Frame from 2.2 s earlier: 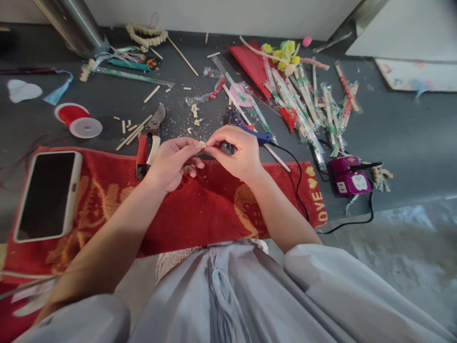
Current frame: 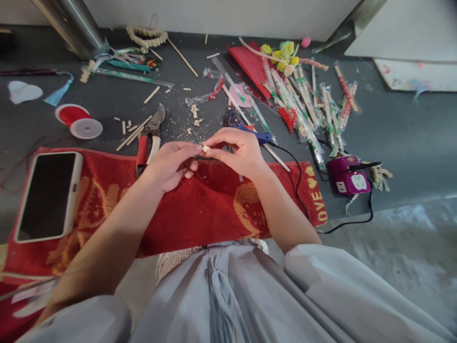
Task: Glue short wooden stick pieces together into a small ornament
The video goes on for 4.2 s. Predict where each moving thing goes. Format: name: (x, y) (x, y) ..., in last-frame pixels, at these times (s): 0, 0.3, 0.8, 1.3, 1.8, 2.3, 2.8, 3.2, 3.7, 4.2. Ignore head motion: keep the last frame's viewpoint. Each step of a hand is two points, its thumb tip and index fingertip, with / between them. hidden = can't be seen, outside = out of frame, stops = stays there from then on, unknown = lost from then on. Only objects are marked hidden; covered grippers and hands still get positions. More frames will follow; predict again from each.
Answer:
left hand: (203, 150)/(201, 154) (206, 149)/(203, 153) (205, 149)/(204, 153) (203, 152)/(203, 146) (205, 152)/(206, 148) (205, 154)/(209, 152) (202, 151)/(205, 149) (202, 151)/(207, 147) (203, 152)/(201, 144) (204, 152)/(197, 143)
right hand: (203, 153)/(202, 149) (203, 153)/(200, 149) (210, 149)/(202, 141) (207, 148)/(206, 147) (206, 147)/(206, 148) (206, 149)/(207, 151) (207, 145)/(206, 149) (206, 145)/(207, 145) (203, 149)/(206, 148) (204, 151)/(209, 148)

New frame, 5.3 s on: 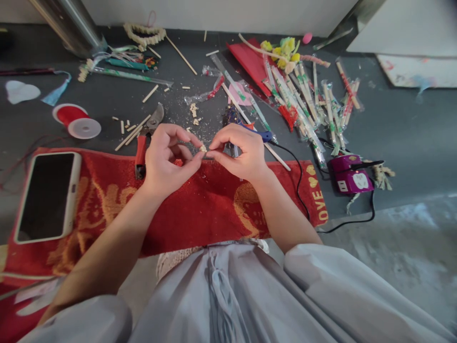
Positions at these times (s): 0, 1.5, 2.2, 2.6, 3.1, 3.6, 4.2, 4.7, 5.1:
small ornament of glued wooden stick pieces: (204, 149) (202, 149) (183, 129) (192, 135) (199, 141) (201, 142) (205, 145) (205, 145) (203, 142)
left hand: (207, 156)/(187, 144) (201, 157)/(193, 146) (190, 129)/(185, 124) (196, 137)/(192, 134) (204, 145)/(200, 139) (206, 147)/(198, 143) (209, 150)/(200, 147) (208, 149)/(201, 146) (205, 146)/(199, 144)
right hand: (204, 156)/(212, 153) (207, 151)/(208, 152) (228, 122)/(226, 136) (206, 141)/(208, 145) (203, 145)/(203, 145) (203, 146)/(203, 147) (209, 145)/(210, 152) (210, 142)/(212, 150) (208, 143)/(208, 146)

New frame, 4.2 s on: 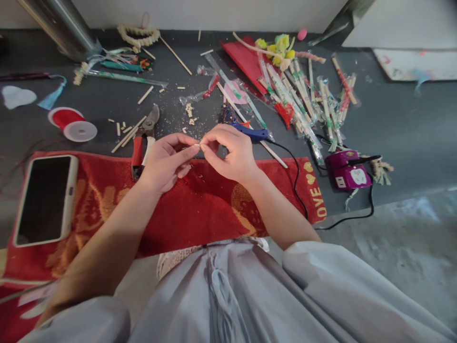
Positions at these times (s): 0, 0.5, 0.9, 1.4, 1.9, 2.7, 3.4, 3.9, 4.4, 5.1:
small ornament of glued wooden stick pieces: (199, 145) (199, 145) (197, 142) (198, 144) (190, 138) (198, 145) (198, 145) (195, 141) (195, 143) (196, 145)
left hand: (203, 150)/(195, 147) (202, 148)/(196, 146) (199, 146)/(193, 144) (201, 149)/(196, 146) (194, 136)/(189, 143) (201, 148)/(196, 146) (201, 148)/(196, 147) (195, 143)/(192, 144) (197, 152)/(188, 143) (195, 151)/(182, 139)
right hand: (204, 144)/(204, 151) (204, 141)/(206, 150) (202, 142)/(202, 145) (207, 139)/(210, 146) (215, 129)/(218, 145) (203, 141)/(204, 149) (200, 142)/(203, 150) (216, 126)/(218, 142) (200, 147)/(195, 143) (196, 148)/(196, 145)

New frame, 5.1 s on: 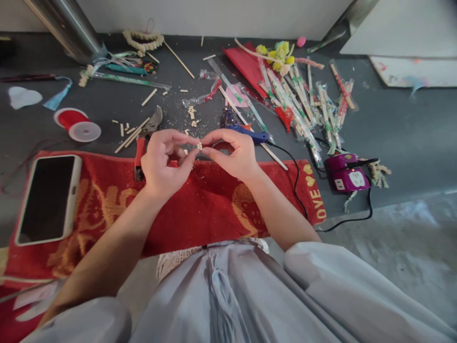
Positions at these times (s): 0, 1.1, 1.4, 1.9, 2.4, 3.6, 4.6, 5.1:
small ornament of glued wooden stick pieces: (199, 146) (201, 150) (201, 145) (201, 146) (196, 144) (194, 142) (188, 134) (181, 129)
blue hot glue gun: (236, 128) (236, 128) (236, 128) (236, 128) (236, 128) (235, 132) (250, 93) (233, 115)
left hand: (198, 152)/(186, 140) (199, 152)/(185, 157) (202, 148)/(190, 148) (201, 145)/(197, 148) (196, 144)/(194, 148) (192, 144)/(191, 146) (188, 138)/(187, 144) (178, 131)/(179, 137)
right hand: (199, 149)/(199, 146) (199, 152)/(197, 149) (202, 147)/(196, 145) (203, 147)/(198, 144) (213, 138)/(207, 132) (247, 141)/(244, 126) (243, 113)/(240, 118) (232, 127)/(229, 146)

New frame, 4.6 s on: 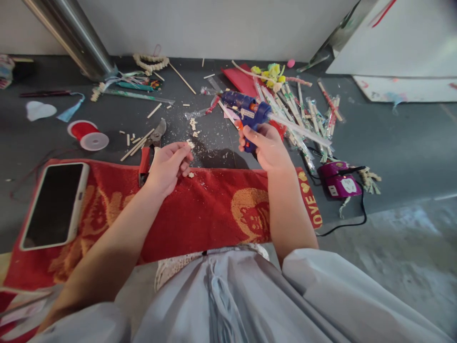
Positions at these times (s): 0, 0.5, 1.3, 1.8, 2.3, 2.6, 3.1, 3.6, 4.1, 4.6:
small ornament of glued wooden stick pieces: (191, 144) (184, 139) (184, 138) (184, 138) (183, 138) (180, 138) (179, 137) (185, 144) (186, 145) (194, 147)
blue hot glue gun: (246, 110) (231, 128) (227, 129) (228, 129) (234, 127) (234, 135) (226, 141) (229, 132) stops
short wooden stick piece: hidden hidden hidden hidden hidden hidden hidden hidden (191, 126) (207, 147)
left hand: (190, 147)/(190, 152) (182, 141)/(182, 146) (183, 142)/(183, 144) (184, 142)/(183, 144) (181, 142)/(182, 144) (181, 140)/(180, 143) (177, 140)/(177, 141) (184, 147)/(185, 147) (185, 146)/(186, 148) (191, 149)/(191, 151)
right hand: (241, 126)/(238, 130) (231, 138)/(228, 154) (228, 140)/(232, 157) (229, 140)/(233, 156) (233, 141)/(232, 149) (239, 146)/(237, 132) (233, 142)/(227, 134) (196, 130)/(193, 131) (195, 131)/(192, 135) (203, 146)/(207, 144)

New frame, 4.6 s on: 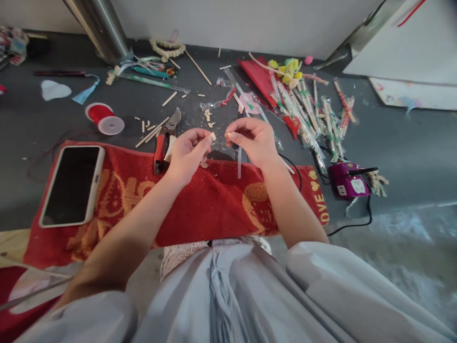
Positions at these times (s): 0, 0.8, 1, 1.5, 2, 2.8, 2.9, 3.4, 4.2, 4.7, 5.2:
small ornament of glued wooden stick pieces: (213, 136) (218, 141) (218, 142) (219, 141) (221, 141) (222, 143) (222, 144) (218, 138) (215, 139) (219, 141) (213, 137)
left hand: (209, 138)/(209, 139) (217, 141)/(213, 148) (216, 142)/(213, 148) (220, 143)/(214, 147) (218, 147)/(219, 141) (220, 147)/(223, 143) (220, 147)/(223, 144) (220, 139)/(216, 137) (216, 138)/(213, 136) (222, 142)/(215, 138) (215, 137)/(215, 136)
right hand: (225, 135)/(226, 134) (222, 141)/(219, 143) (222, 141)/(220, 144) (223, 142)/(222, 144) (221, 141)/(221, 142) (224, 142)/(224, 146) (225, 142)/(225, 147) (224, 140)/(221, 140) (225, 144)/(230, 137) (220, 140)/(235, 144) (247, 121)/(254, 123)

